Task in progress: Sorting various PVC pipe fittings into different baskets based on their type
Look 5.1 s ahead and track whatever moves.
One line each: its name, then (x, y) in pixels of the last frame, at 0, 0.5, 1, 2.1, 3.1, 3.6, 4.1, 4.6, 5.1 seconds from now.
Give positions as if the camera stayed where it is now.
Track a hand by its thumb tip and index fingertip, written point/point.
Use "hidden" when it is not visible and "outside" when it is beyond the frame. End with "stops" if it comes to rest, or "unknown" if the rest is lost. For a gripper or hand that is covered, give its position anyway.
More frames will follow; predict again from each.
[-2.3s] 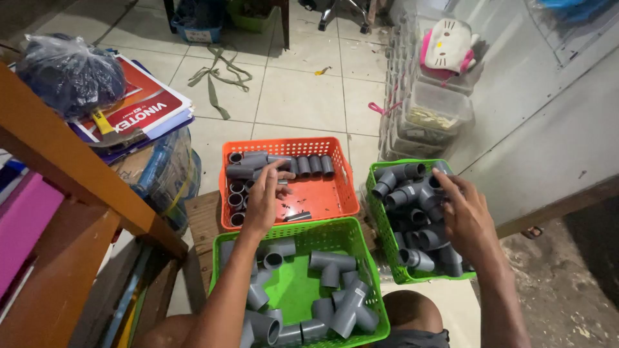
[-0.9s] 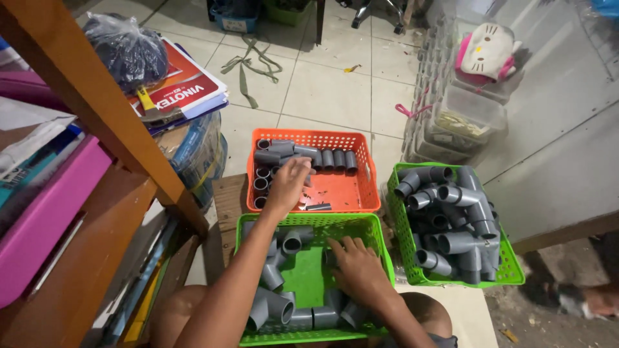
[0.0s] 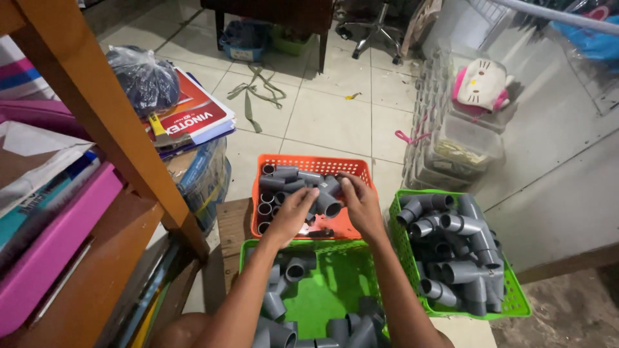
gray PVC tee fitting: (327, 197) (315, 186) (322, 197) (319, 196) (318, 191) (317, 195) (308, 185) (314, 193) (317, 200)
short gray PVC pipe piece: (353, 186) (353, 186) (349, 185) (341, 185) (328, 176) hidden hidden hidden hidden
left hand: (315, 188)/(323, 194) (311, 192)/(305, 181) (324, 204)/(319, 192) (323, 211)/(310, 193) (316, 193)/(309, 184) (320, 196)/(301, 172) (305, 183)/(292, 172) (312, 196)/(295, 180) (319, 198)/(307, 187)
right hand: (345, 181)/(339, 172) (329, 208)/(340, 184) (337, 215)/(335, 186) (353, 179)/(351, 175) (320, 214)/(338, 167) (341, 208)/(325, 176) (322, 216)/(322, 196) (321, 217)/(325, 200) (334, 212)/(336, 192)

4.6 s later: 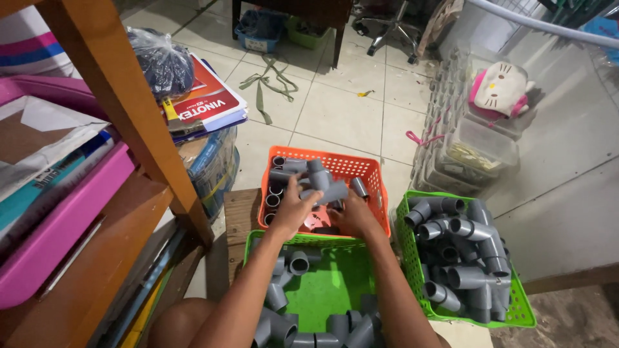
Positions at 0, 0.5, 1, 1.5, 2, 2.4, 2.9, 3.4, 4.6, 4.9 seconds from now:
gray PVC tee fitting: (323, 189) (325, 196) (323, 193) (322, 191) (328, 190) (323, 187) (316, 181) (318, 186) (308, 177) (324, 189)
short gray PVC pipe piece: (359, 188) (359, 188) (357, 180) (347, 182) (344, 173) (322, 171) (296, 167) (299, 173) (282, 170) hidden
short gray PVC pipe piece: hidden hidden hidden hidden hidden (356, 183) (356, 183) (348, 201) (340, 184) hidden
left hand: (321, 192)/(305, 174) (329, 194)/(316, 182) (331, 196)/(313, 182) (324, 192)/(308, 180) (332, 189)/(317, 180) (326, 187)/(303, 169) (319, 187)/(289, 167) (320, 185)/(291, 171) (316, 171)/(279, 166) (329, 198)/(307, 169)
right hand: (328, 213)/(334, 197) (341, 209)/(345, 190) (357, 182)/(363, 169) (344, 188)/(349, 170) (335, 193)/(343, 170) (340, 191)/(335, 177) (339, 202)/(347, 187) (337, 214)/(347, 200) (349, 184)/(349, 176) (356, 176)/(354, 165)

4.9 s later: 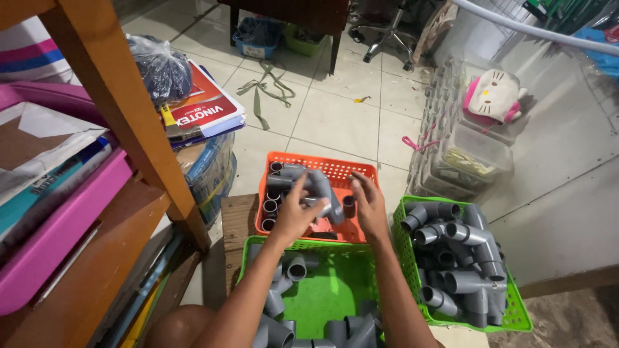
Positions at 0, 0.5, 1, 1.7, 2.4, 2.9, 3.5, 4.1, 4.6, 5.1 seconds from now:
gray PVC tee fitting: (322, 194) (341, 208) (335, 193) (364, 180) (339, 187) (319, 265) (332, 305) stops
short gray PVC pipe piece: hidden hidden hidden (307, 318) hidden hidden (353, 222) hidden hidden hidden
left hand: (327, 203)/(305, 174) (338, 214)/(332, 185) (320, 196)/(315, 179) (342, 215)/(342, 209) (310, 328)/(333, 318) (314, 309)/(322, 307) (342, 240)/(349, 218) (330, 220)/(325, 213) stops
right hand: (354, 181)/(352, 170) (363, 183)/(359, 173) (341, 190)/(342, 174) (375, 180)/(374, 173) (353, 180)/(341, 182) (359, 179)/(335, 194) (379, 175)/(355, 177) (393, 176)/(382, 173) (486, 233)/(500, 226) (470, 245)/(482, 225)

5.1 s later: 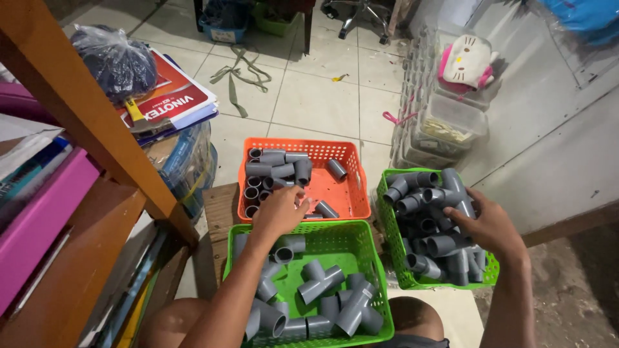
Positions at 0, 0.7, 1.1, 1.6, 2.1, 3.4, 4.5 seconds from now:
gray PVC tee fitting: (458, 201) (402, 163) (302, 182) (282, 171) (308, 175) (332, 207) (294, 283)
short gray PVC pipe piece: hidden hidden (324, 196) (333, 173) hidden hidden hidden
left hand: (308, 200)/(303, 198) (307, 187)/(306, 186) (304, 173)/(303, 180) (280, 159)/(279, 170) (310, 180)/(306, 169) (286, 163)/(294, 165) (319, 186)/(318, 187)
right hand: (447, 210)/(458, 191) (390, 186)/(417, 147) (303, 202)/(311, 175) (340, 176)/(344, 168) (316, 187)/(321, 171) (368, 172)/(338, 168) (350, 164)/(348, 158)

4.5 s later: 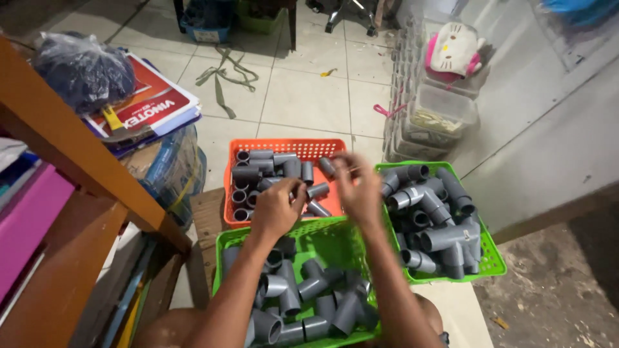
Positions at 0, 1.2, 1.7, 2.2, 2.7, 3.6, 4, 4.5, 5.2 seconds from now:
gray PVC tee fitting: (427, 200) (413, 153) (295, 181) (275, 170) (299, 181) (332, 163) (330, 173) (313, 295) (313, 295)
short gray PVC pipe piece: hidden (448, 161) (325, 175) (330, 167) (322, 163) hidden hidden hidden hidden
short gray PVC pipe piece: hidden (387, 140) (264, 176) (244, 171) (267, 177) hidden hidden hidden hidden
short gray PVC pipe piece: hidden (398, 170) (295, 207) (279, 194) (301, 209) (297, 178) (285, 190) (285, 190) hidden
left hand: (304, 187)/(303, 188) (300, 184)/(300, 184) (277, 167)/(274, 166) (250, 158)/(248, 161) (267, 164)/(279, 163) (295, 180)/(294, 176) (265, 162)/(282, 163) (267, 162)/(282, 165) (285, 172)/(290, 172)
right hand: (334, 163)/(332, 156) (432, 157)/(444, 145) (323, 177)/(322, 166) (346, 166)/(344, 164) (310, 178)/(315, 166) (347, 167)/(350, 167) (361, 169)/(341, 169) (350, 171)/(316, 183) (403, 224)/(400, 192)

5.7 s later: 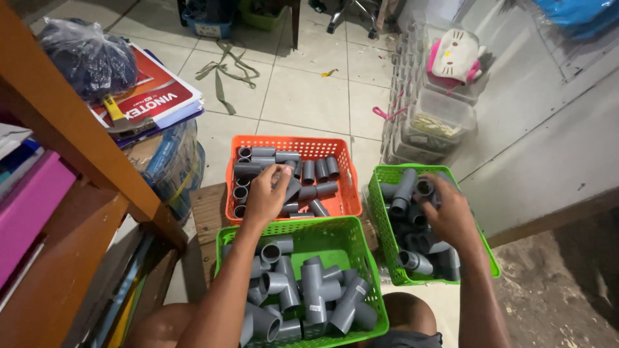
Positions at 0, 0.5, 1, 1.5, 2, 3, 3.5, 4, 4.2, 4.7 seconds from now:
gray PVC tee fitting: (428, 191) (336, 169) (283, 170) (293, 171) (331, 164) (293, 272) stops
short gray PVC pipe piece: hidden (365, 162) (327, 169) hidden hidden hidden hidden hidden hidden hidden
left hand: (289, 169)/(292, 169) (284, 164)/(299, 177) (266, 157)/(270, 159) (290, 162)/(287, 155) (257, 158)/(275, 151) (288, 170)/(293, 171) (298, 180)/(297, 178) stops
right hand: (418, 201)/(421, 176) (358, 170)/(364, 160) (341, 170)/(335, 164) (298, 174)/(303, 163) (352, 164)/(336, 164) (411, 180)/(427, 162) (402, 221)/(410, 199) (426, 254)/(432, 224) (432, 252)/(437, 226) (442, 247)/(447, 224)

